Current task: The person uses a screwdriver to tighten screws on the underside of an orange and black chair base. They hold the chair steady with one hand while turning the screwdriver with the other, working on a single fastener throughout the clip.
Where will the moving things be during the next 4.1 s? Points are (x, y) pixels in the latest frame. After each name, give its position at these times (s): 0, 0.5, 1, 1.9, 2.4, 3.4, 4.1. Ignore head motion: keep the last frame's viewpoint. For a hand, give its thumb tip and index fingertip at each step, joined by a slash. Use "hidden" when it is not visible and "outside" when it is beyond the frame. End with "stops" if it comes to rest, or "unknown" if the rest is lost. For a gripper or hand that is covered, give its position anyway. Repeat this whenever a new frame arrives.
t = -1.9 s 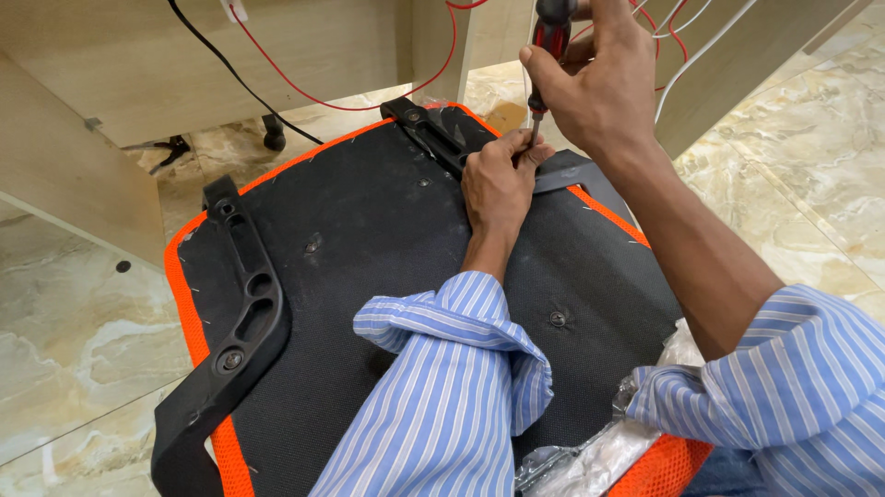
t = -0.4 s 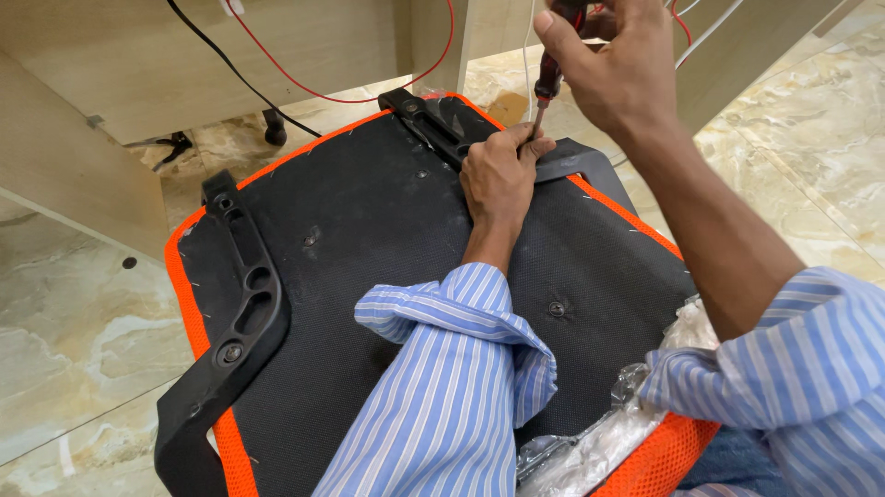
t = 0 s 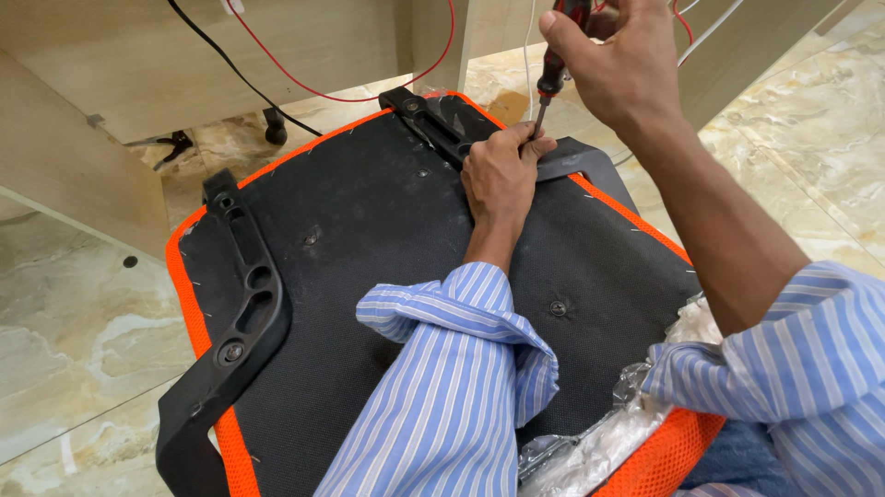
right hand: (547, 23)/(571, 7) (515, 35)/outside (535, 64)/outside (518, 53)/outside (504, 42)/(541, 10) (525, 40)/outside (536, 42)/(591, 24)

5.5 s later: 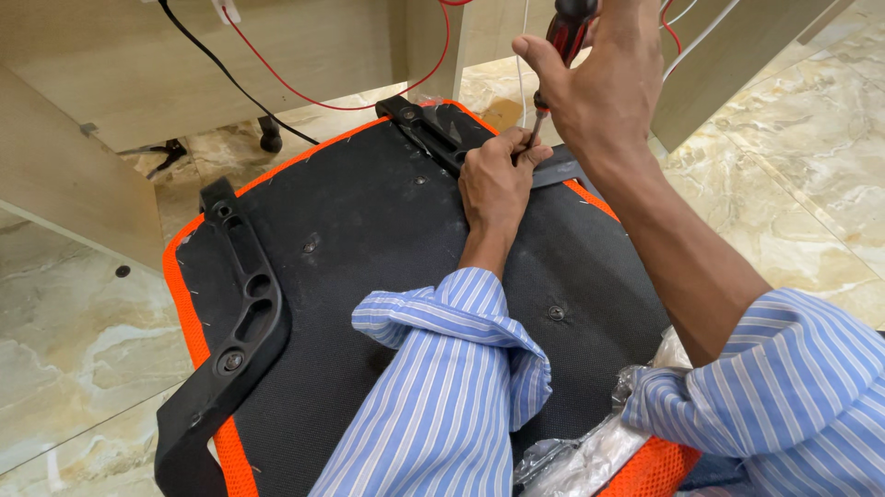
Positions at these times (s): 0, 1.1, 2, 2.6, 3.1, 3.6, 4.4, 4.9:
red and black screwdriver: (557, 55) (549, 56) (556, 49) (543, 58) (541, 59) (557, 70) (541, 65) (542, 63)
left hand: (551, 144)/(534, 143) (553, 145)/(532, 146) (547, 138)/(534, 134) (541, 136)/(529, 128) (544, 135)/(534, 131) (544, 137)/(537, 122) (549, 134)/(535, 121) (547, 136)/(534, 132)
right hand: (526, 39)/outside (536, 41)/outside (525, 30)/outside (528, 50)/outside (527, 40)/(558, 7) (548, 39)/(562, 50) (533, 48)/(543, 44) (518, 40)/(561, 49)

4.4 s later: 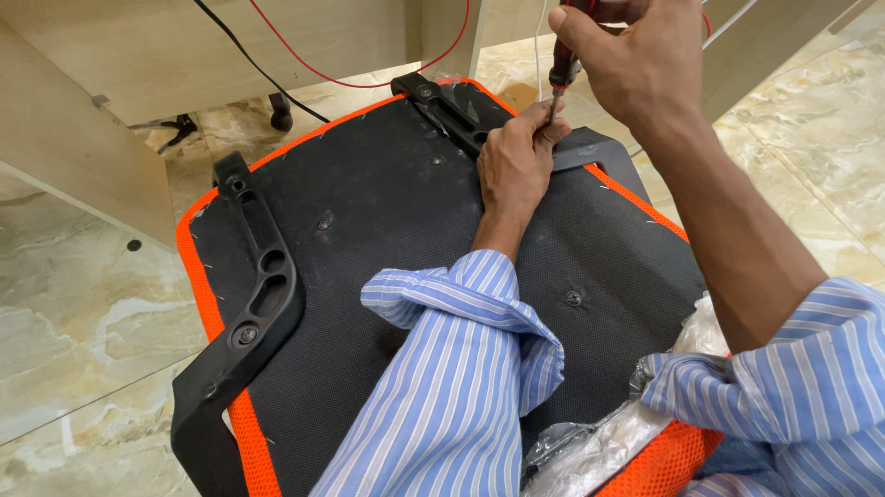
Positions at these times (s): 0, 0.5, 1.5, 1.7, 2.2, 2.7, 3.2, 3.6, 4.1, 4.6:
left hand: (573, 116)/(558, 102) (569, 119)/(556, 114) (572, 123)/(553, 123) (575, 120)/(557, 115) (569, 116)/(552, 109) (570, 121)/(549, 123) (572, 121)/(557, 107) (569, 123)/(555, 123) (574, 127)/(555, 124) (571, 126)/(557, 115)
right hand: (562, 23)/(573, 19) (546, 16)/(590, 26) (563, 22)/outside (562, 22)/outside (558, 32)/outside (555, 36)/outside (570, 28)/outside (563, 21)/(576, 20) (551, 37)/(560, 7) (568, 16)/outside

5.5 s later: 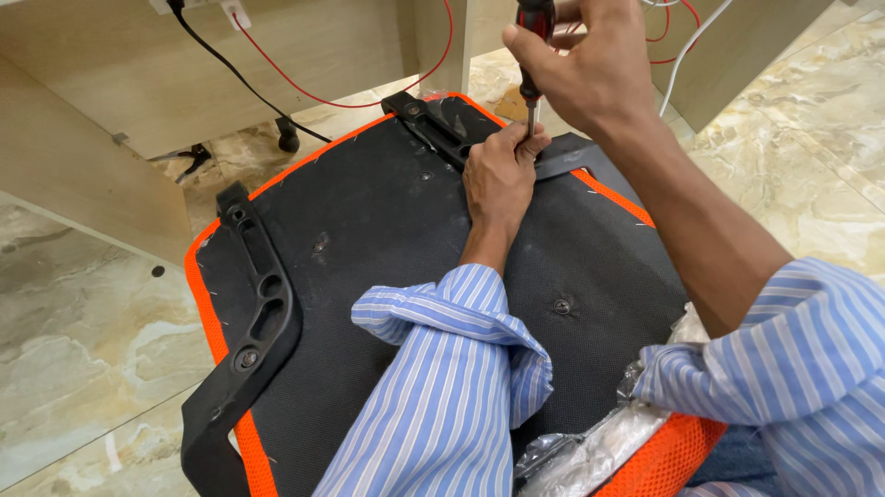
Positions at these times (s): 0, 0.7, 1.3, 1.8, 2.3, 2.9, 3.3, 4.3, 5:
red and black screwdriver: (534, 52) (547, 51) (548, 50) (552, 48) (563, 45) (557, 56) (559, 60) (539, 47) (549, 49)
right hand: (510, 31)/(531, 7) (525, 29)/(558, 9) (530, 27)/(544, 31) (507, 44)/(568, 26) (537, 39)/outside (524, 33)/(577, 21) (538, 28)/(558, 51) (511, 30)/(538, 22) (532, 40)/(550, 2)

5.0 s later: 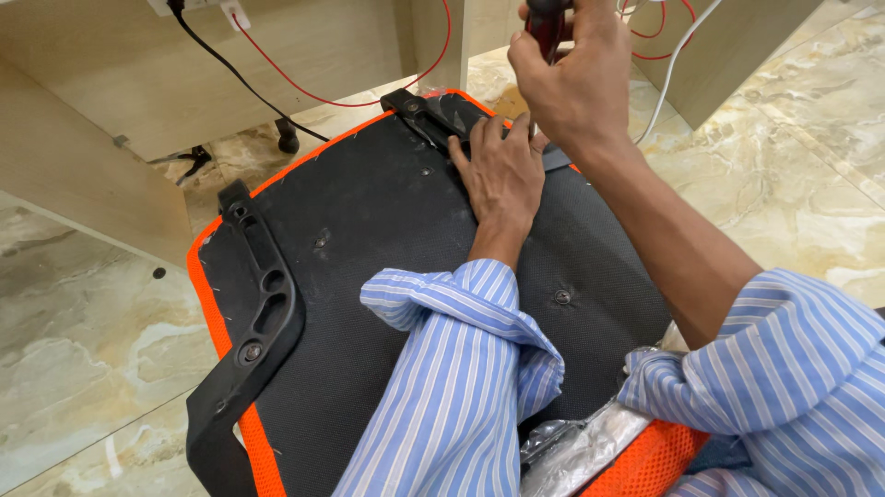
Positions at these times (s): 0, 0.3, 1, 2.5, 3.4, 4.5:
left hand: (545, 133)/(526, 122) (540, 130)/(525, 151) (547, 129)/(532, 129) (543, 121)/(530, 118) (537, 127)/(525, 123) (545, 115)/(526, 126)
right hand: (527, 38)/(544, 2) (493, 48)/outside (504, 48)/outside (532, 39)/(566, 5) (514, 25)/outside (515, 31)/outside

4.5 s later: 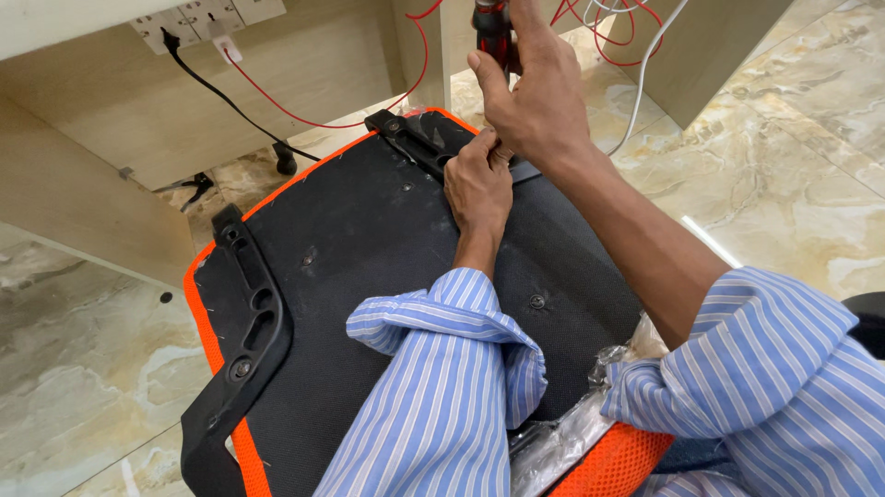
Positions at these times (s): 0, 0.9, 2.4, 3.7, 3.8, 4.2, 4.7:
red and black screwdriver: (495, 58) (495, 60) (523, 65) (515, 61) (516, 61) (504, 65) (501, 62)
right hand: (474, 56)/(489, 6) (486, 51)/(502, 12) (485, 67)/(533, 31) (487, 44)/outside (502, 53)/outside (488, 50)/(515, 8) (485, 42)/(509, 16)

